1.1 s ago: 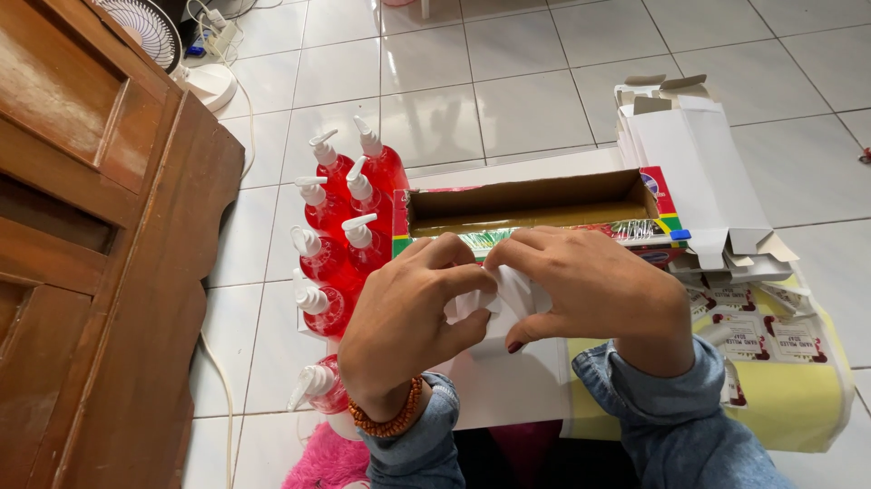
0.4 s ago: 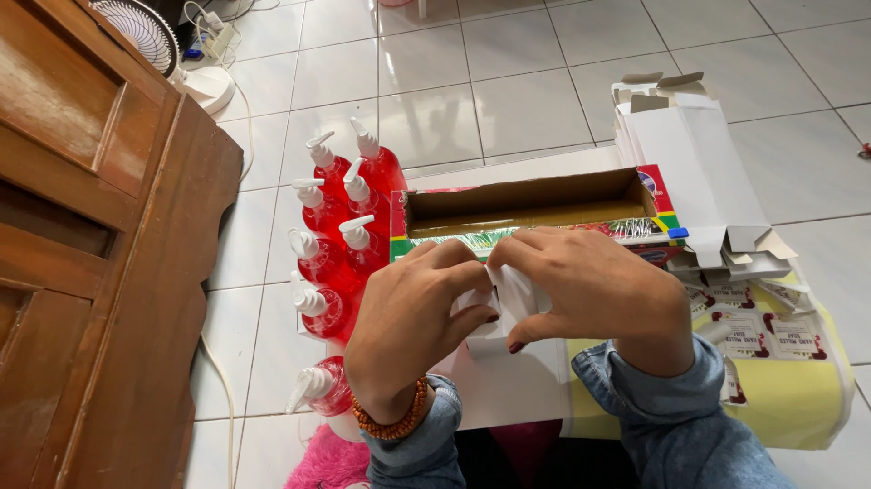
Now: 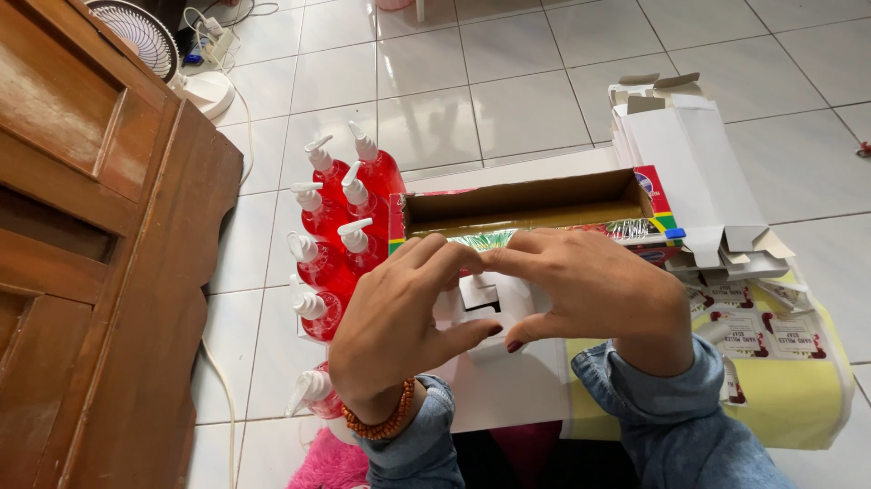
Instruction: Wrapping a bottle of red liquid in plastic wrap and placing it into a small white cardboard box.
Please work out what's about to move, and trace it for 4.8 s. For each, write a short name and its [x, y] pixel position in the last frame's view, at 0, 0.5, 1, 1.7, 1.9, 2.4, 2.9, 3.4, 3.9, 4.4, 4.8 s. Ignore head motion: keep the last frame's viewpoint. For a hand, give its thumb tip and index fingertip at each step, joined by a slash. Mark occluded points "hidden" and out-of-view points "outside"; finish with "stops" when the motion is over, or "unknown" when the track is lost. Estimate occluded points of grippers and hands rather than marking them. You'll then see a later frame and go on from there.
left hand: [494, 331]/[477, 274] [473, 298]/[478, 279] [473, 289]/[483, 250] [463, 306]/[481, 244] [500, 322]/[481, 247] [498, 349]/[491, 250] [492, 357]/[488, 251] [483, 338]/[480, 263] [473, 359]/[463, 276] [494, 331]/[495, 299] [494, 318]/[496, 304]
right hand: [511, 351]/[484, 265] [548, 308]/[497, 232] [541, 311]/[506, 245] [537, 314]/[501, 266] [531, 313]/[503, 264] [526, 316]/[498, 271] [528, 317]/[504, 243] [517, 341]/[488, 291] [518, 336]/[495, 287] [521, 337]/[506, 283] [521, 335]/[503, 283]

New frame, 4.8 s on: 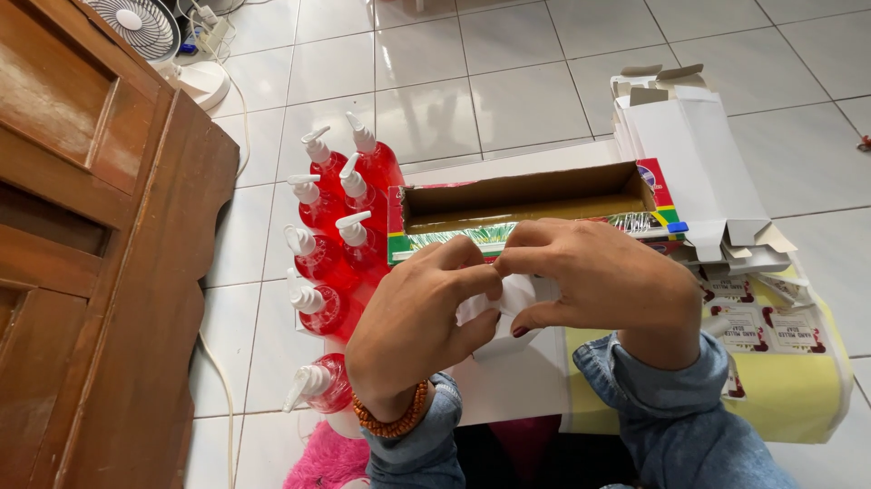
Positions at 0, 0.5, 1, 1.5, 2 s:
small white cardboard box: [505, 308] [504, 310] [501, 310] [500, 237] [518, 190]
left hand: [494, 313]/[496, 299] [495, 326]/[502, 288] [482, 303]/[485, 300] [455, 252]/[388, 182] [514, 311]/[452, 164]
right hand: [521, 331]/[503, 278] [521, 332]/[509, 274] [520, 340]/[496, 263] [552, 244]/[546, 167] [615, 92]/[582, 105]

